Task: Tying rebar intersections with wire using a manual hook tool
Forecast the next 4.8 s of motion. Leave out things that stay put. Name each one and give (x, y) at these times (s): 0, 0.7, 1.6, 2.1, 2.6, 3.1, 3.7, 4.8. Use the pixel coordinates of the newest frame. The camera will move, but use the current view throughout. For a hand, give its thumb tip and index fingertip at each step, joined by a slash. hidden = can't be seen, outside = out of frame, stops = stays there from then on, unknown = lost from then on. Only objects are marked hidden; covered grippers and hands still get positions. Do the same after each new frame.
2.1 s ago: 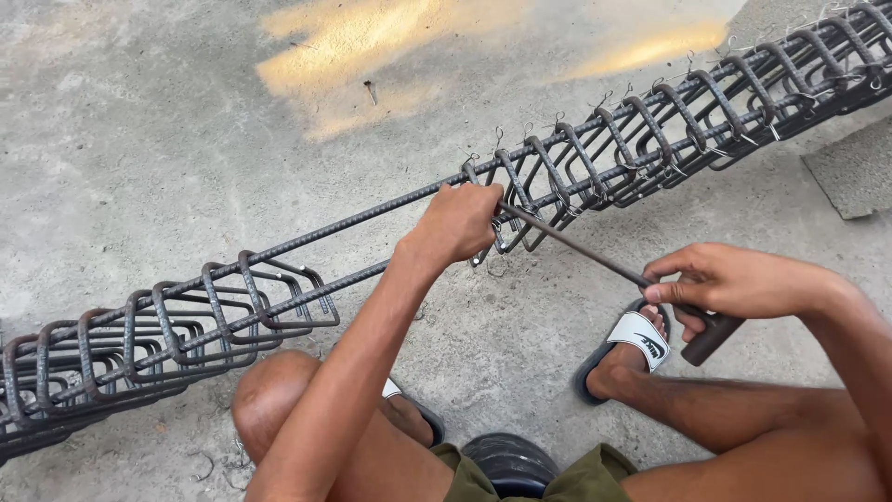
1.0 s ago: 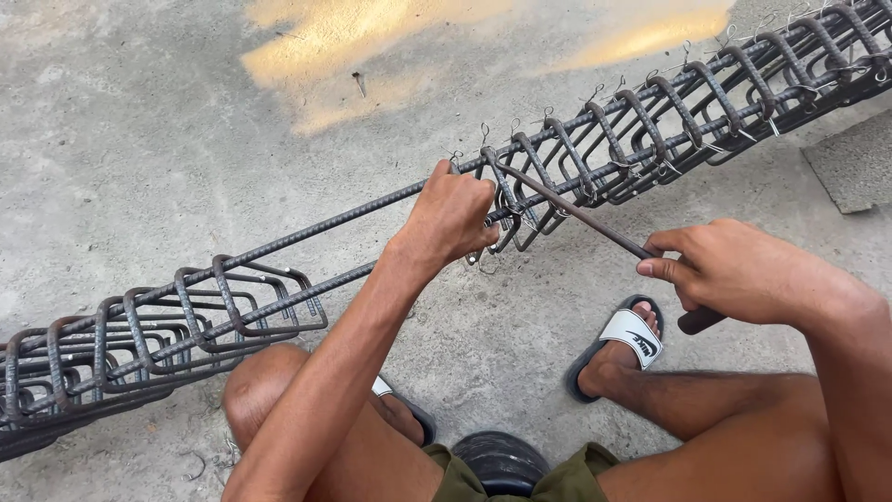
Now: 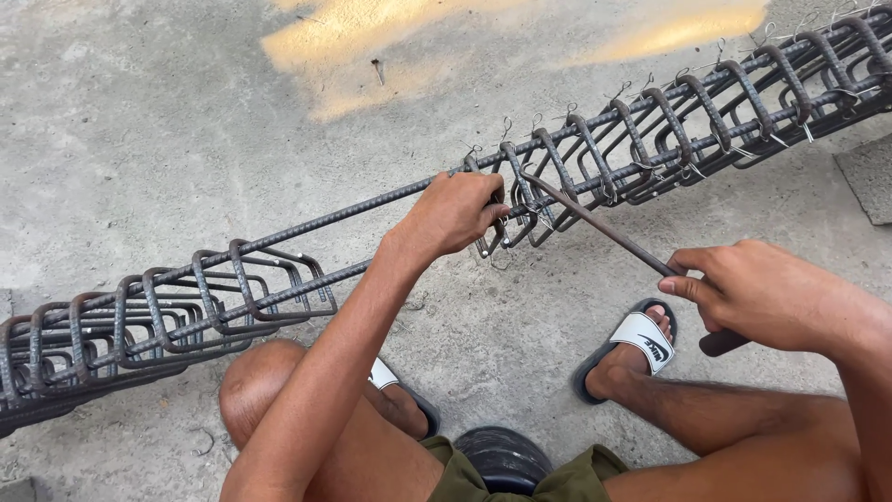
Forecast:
T-handled steel tying hook: (622, 240) (602, 285) (595, 278) (584, 286) (623, 222) (540, 235) (540, 231) (538, 221)
left hand: (507, 210)/(489, 210) (500, 199)/(500, 205) (507, 195)/(493, 198) (503, 188)/(494, 194) (516, 232)/(491, 191) (468, 194)/(452, 147) (471, 199)/(454, 148) (478, 205)/(462, 161)
right hand: (674, 282)/(690, 307) (656, 324)/(682, 359) (657, 328)/(679, 316) (640, 342)/(655, 327) (663, 291)/(666, 317) (553, 294)/(555, 297) (554, 285)/(559, 285) (555, 278)/(557, 280)

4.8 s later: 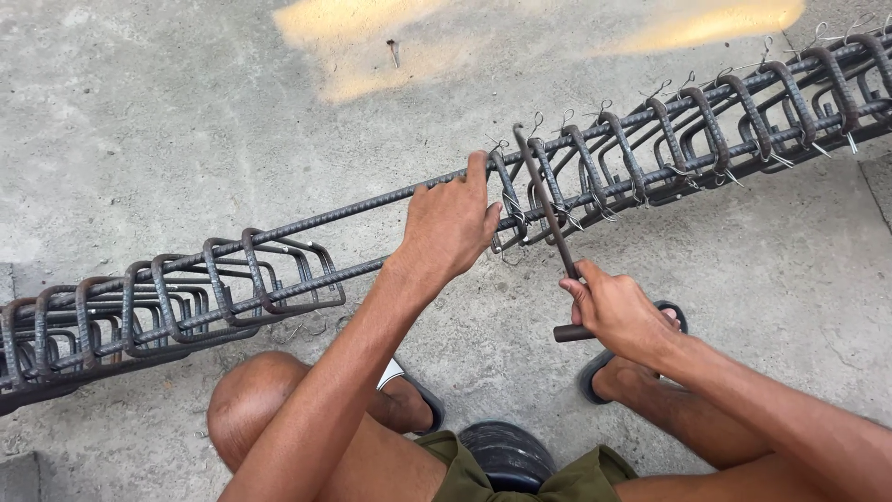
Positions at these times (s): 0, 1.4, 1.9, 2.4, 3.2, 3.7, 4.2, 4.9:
T-handled steel tying hook: (553, 227) (552, 205) (556, 198) (538, 173) (524, 161) (538, 155) (533, 165) (522, 182)
left hand: (493, 209)/(479, 163) (516, 235)/(508, 205) (506, 228)/(507, 214) (510, 214)/(509, 211) (513, 203)/(511, 201) (488, 350)/(467, 352) (397, 307)/(394, 301) (399, 308)/(398, 300)
right hand: (568, 287)/(570, 288) (561, 264)/(561, 271) (563, 259)/(563, 267) (526, 241)/(531, 236) (525, 231)/(524, 226) (540, 230)/(537, 223) (552, 238)/(555, 224) (538, 251)/(535, 203)

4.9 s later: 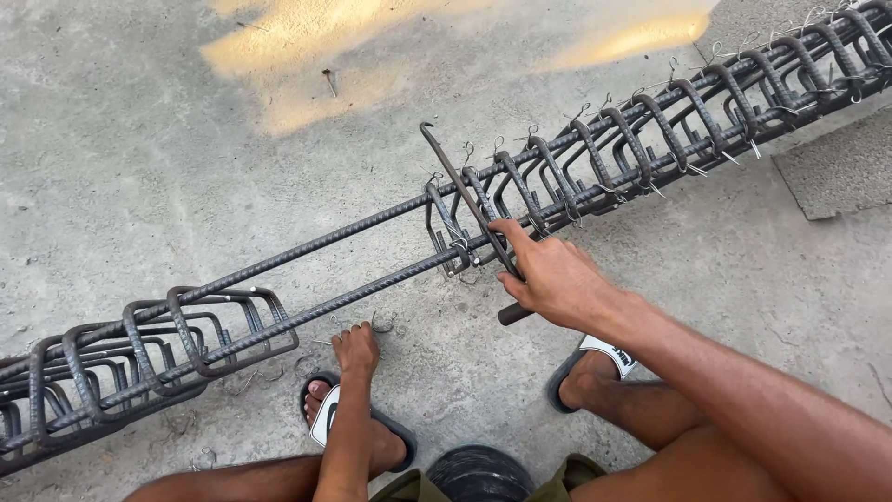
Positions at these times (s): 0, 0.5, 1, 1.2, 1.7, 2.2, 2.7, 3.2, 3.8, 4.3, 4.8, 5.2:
T-handled steel tying hook: (478, 213) (466, 211) (461, 215) (469, 221) (455, 209) stops
piece of tie wire: (379, 326) (406, 335) (441, 448) outside (401, 378) (420, 359) (459, 377) (487, 380) (511, 378) (517, 372) (525, 378) (528, 394)
left hand: (367, 338)/(365, 330) (406, 337)/(404, 334) (441, 383)/(435, 382) (437, 351)/(435, 345) (456, 296)/(467, 275) (452, 278)/(467, 318) (476, 292)/(478, 337) (505, 330)/(491, 378) (507, 355)/(501, 374) (514, 329)/(490, 375) (515, 327)/(480, 365) (513, 356)/(487, 380)
right hand: (500, 279)/(493, 230) (489, 267)/(480, 224) (498, 268)/(489, 226) (509, 268)/(503, 244) (478, 309)/(476, 304) (496, 287)/(489, 310) (506, 294)/(521, 356) (523, 316)/(509, 370) (538, 346)/(562, 377) (555, 324)/(568, 357) (541, 328)/(592, 360) (554, 347)/(586, 372)

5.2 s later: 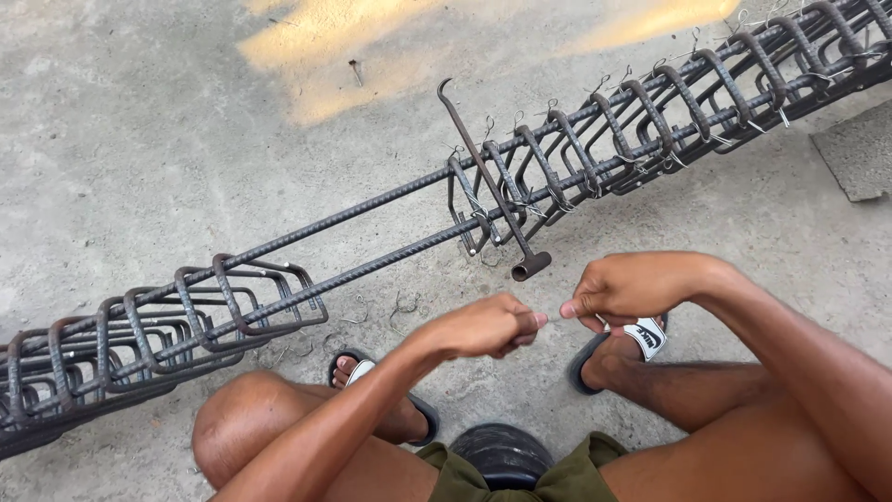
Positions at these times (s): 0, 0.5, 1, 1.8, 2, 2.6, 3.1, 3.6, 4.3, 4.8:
piece of tie wire: (555, 318) (539, 258) (526, 238) (534, 221) (533, 213) (521, 254) (540, 196) (544, 186) (578, 213) (571, 223)
rectangular rebar stirrup: (272, 293) (272, 293) (272, 293) (272, 293) (272, 293) (272, 293) (272, 293) (277, 280) (403, 216) (421, 216)
left hand: (539, 318)/(513, 339) (523, 260)/(510, 299) (511, 237)/(507, 278) (523, 214)/(500, 246) (511, 214)/(489, 241) (501, 249)/(471, 277) (401, 197)/(381, 215) (251, 244)/(247, 269) (384, 181)/(394, 198) (425, 188)/(428, 203)
right hand: (579, 310)/(612, 334) (554, 258)/(573, 284) (540, 235)/(565, 236) (546, 208)/(574, 203) (579, 225)/(555, 195) (578, 254)/(538, 245) (561, 193)/(567, 192) (586, 192)/(591, 205) (615, 228)/(624, 243) (609, 235)/(621, 249)

